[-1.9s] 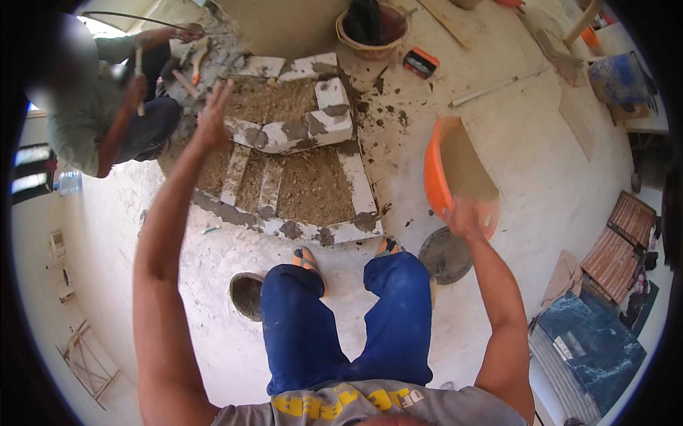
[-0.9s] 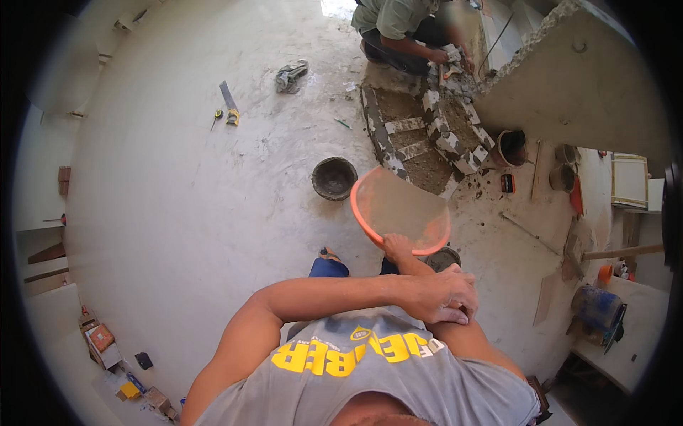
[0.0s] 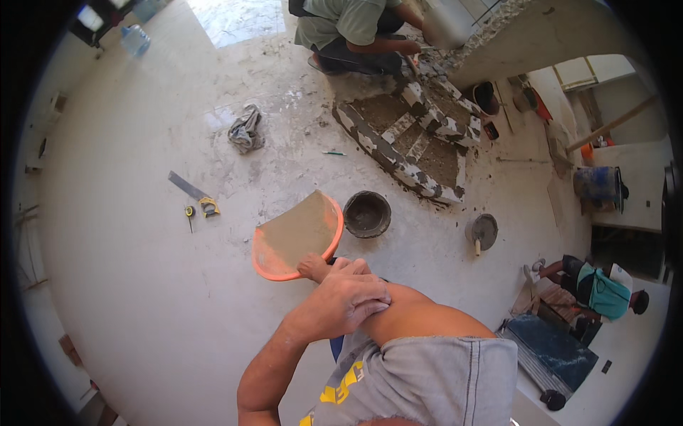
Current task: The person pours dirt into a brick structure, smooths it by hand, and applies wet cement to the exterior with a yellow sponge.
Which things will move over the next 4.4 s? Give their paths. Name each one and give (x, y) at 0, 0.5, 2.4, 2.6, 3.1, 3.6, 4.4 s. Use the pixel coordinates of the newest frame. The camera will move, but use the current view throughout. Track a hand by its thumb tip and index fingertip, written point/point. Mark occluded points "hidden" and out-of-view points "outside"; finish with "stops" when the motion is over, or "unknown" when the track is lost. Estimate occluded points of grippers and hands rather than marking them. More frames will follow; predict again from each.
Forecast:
orange plastic scoop pan: (298, 237) (292, 206) (302, 188) stops
left hand: (385, 308)/(386, 306) (312, 255)/(318, 255) (401, 273)/(398, 274) (454, 259)/(450, 260) (528, 244)/(525, 244) (523, 256)/(519, 258) (552, 175)/(550, 176)
right hand: (313, 271)/(314, 272) (291, 241)/(292, 243) (477, 342)/(476, 340) (486, 349)/(482, 349) (511, 332)/(509, 333) (574, 271)/(572, 271) (579, 208)/(578, 210)

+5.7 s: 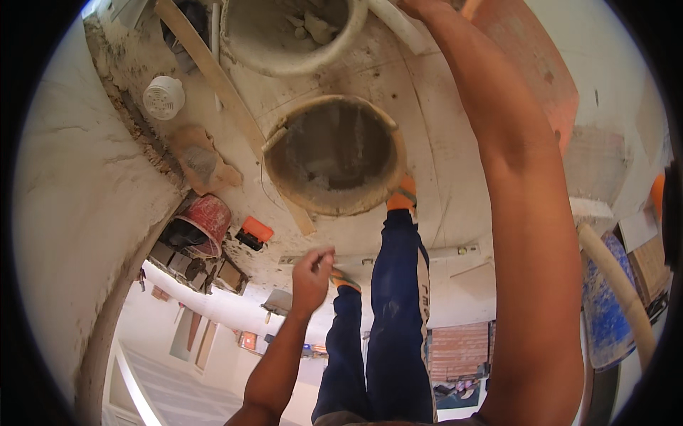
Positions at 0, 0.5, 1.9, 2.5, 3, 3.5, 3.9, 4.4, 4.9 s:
yellow-rimmed plastic cup: hidden hidden (284, 317) (291, 318) (301, 347) (301, 314) (319, 310) (323, 318) (340, 282)
left hand: (329, 258)/(331, 252) (335, 278)/(336, 274) (305, 317)/(289, 306) (311, 329)/(301, 313) (312, 362)/(324, 339) (326, 322)/(297, 300) (332, 307)/(316, 292) (327, 321)/(318, 305) (329, 285)/(329, 288)
right hand: outside outside (284, 335)/(281, 319) (294, 338)/(298, 327) (309, 359)/(309, 354) (313, 331)/(315, 313) (318, 320)/(323, 305) (324, 313)/(320, 307) (359, 258)/(362, 259)

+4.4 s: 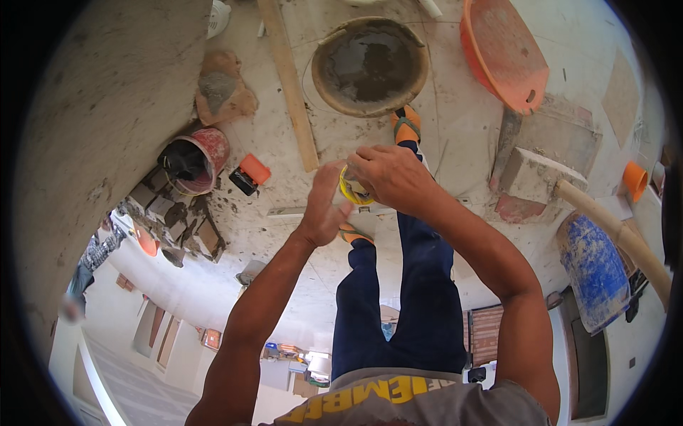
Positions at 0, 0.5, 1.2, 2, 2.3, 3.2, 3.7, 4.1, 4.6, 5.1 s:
cement-stained water bucket: (369, 66) (369, 66) (369, 66) (369, 66) (369, 66) (354, 121) (296, 250) (253, 296) (231, 274) (226, 254)
yellow-rimmed plastic cup: (356, 185) (370, 161) (369, 115) (379, 89) (375, 97) (365, 122) (301, 251) (249, 296) (229, 277) (219, 256)
left hand: (358, 194)/(353, 169) (359, 163)/(357, 168) (361, 122)/(360, 126) (313, 93)/(309, 98) (311, 88)/(317, 92) (314, 176)/(337, 189) (249, 327)/(262, 331) (225, 344)/(230, 345) (224, 300)/(226, 301) (222, 277)/(223, 279)
right hand: (359, 178)/(357, 167) (392, 134)/(393, 137) (380, 136)/(373, 112) (391, 101)/(384, 89) (391, 73)/(387, 67) (378, 128)/(371, 121) (305, 252)/(304, 246) (258, 300)/(255, 295) (232, 277)/(229, 275) (222, 257)/(218, 254)

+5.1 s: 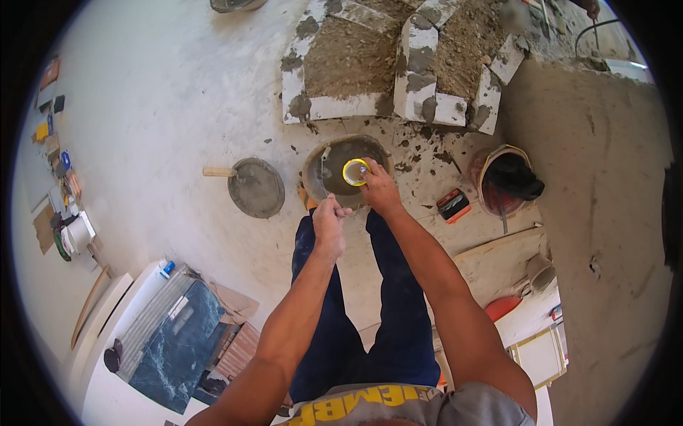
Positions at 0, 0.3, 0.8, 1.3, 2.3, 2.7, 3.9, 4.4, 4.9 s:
yellow-rimmed plastic cup: (356, 171) (352, 142) (359, 62) (340, 73) (352, 168) (353, 171) (467, 82) (467, 70) (349, 173)
left hand: (330, 196)/(336, 206) (320, 207)/(326, 212) (300, 282)/(285, 259) (304, 276)/(290, 253) (304, 281)/(293, 259) (301, 280)/(292, 260) (304, 266)/(295, 246) (306, 266)/(296, 246) (306, 271)/(297, 252)
right hand: (363, 184)/(362, 173) (356, 157)/(360, 140) (358, 75)/(360, 57) (350, 77)/(341, 62) (353, 176)/(355, 162) (355, 181)/(358, 173) (472, 98)/(474, 76) (471, 76)/(469, 50) (355, 177)/(356, 164)

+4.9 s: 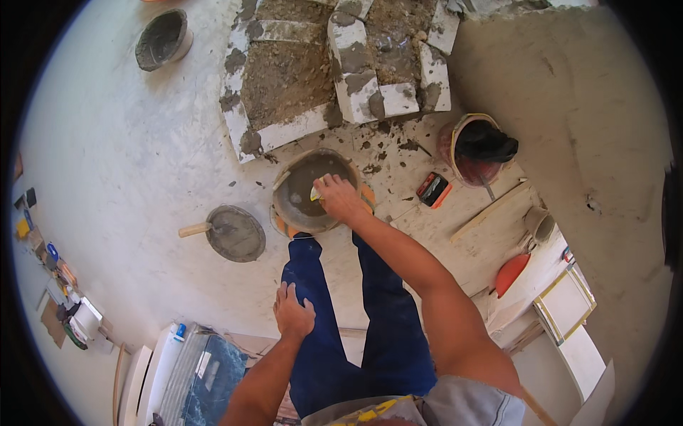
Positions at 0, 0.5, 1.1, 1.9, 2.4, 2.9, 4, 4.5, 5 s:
yellow-rimmed plastic cup: (316, 193) (323, 182) (335, 167) (372, 65) (335, 145) (312, 200) outside (330, 136) (331, 154)
left hand: (305, 301)/(291, 285) (305, 309)/(293, 293) (303, 299)/(290, 284) (302, 298)/(288, 282) (303, 305)/(290, 289) (303, 305)/(291, 289) (292, 293)/(277, 277) (302, 297)/(288, 281) (303, 303)/(290, 288)
right hand: (324, 195)/(320, 182) (319, 197)/(317, 194) (336, 181)/(339, 166) (364, 78)/(385, 67) (315, 198)/(310, 189) (319, 209)/(316, 200) outside (329, 149)/(343, 126) (316, 199)/(312, 191)

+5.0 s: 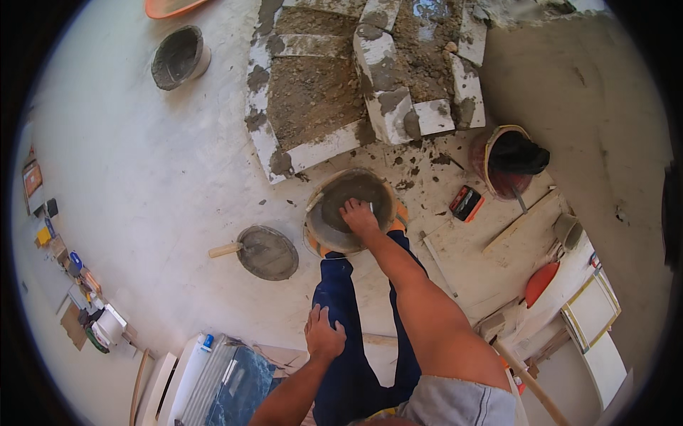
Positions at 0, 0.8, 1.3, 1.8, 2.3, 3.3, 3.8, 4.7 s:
yellow-rimmed plastic cup: (368, 177) (371, 202) (423, 59) (460, 71) (415, 132) (353, 215) (341, 172) hidden
right hand: (350, 216)/(345, 209) (373, 217)/(378, 206) (428, 66)/(431, 49) (471, 81)/(459, 64) (449, 86)/(434, 76) (357, 212)/(356, 209) (345, 186)/(346, 174) (347, 13)/outside

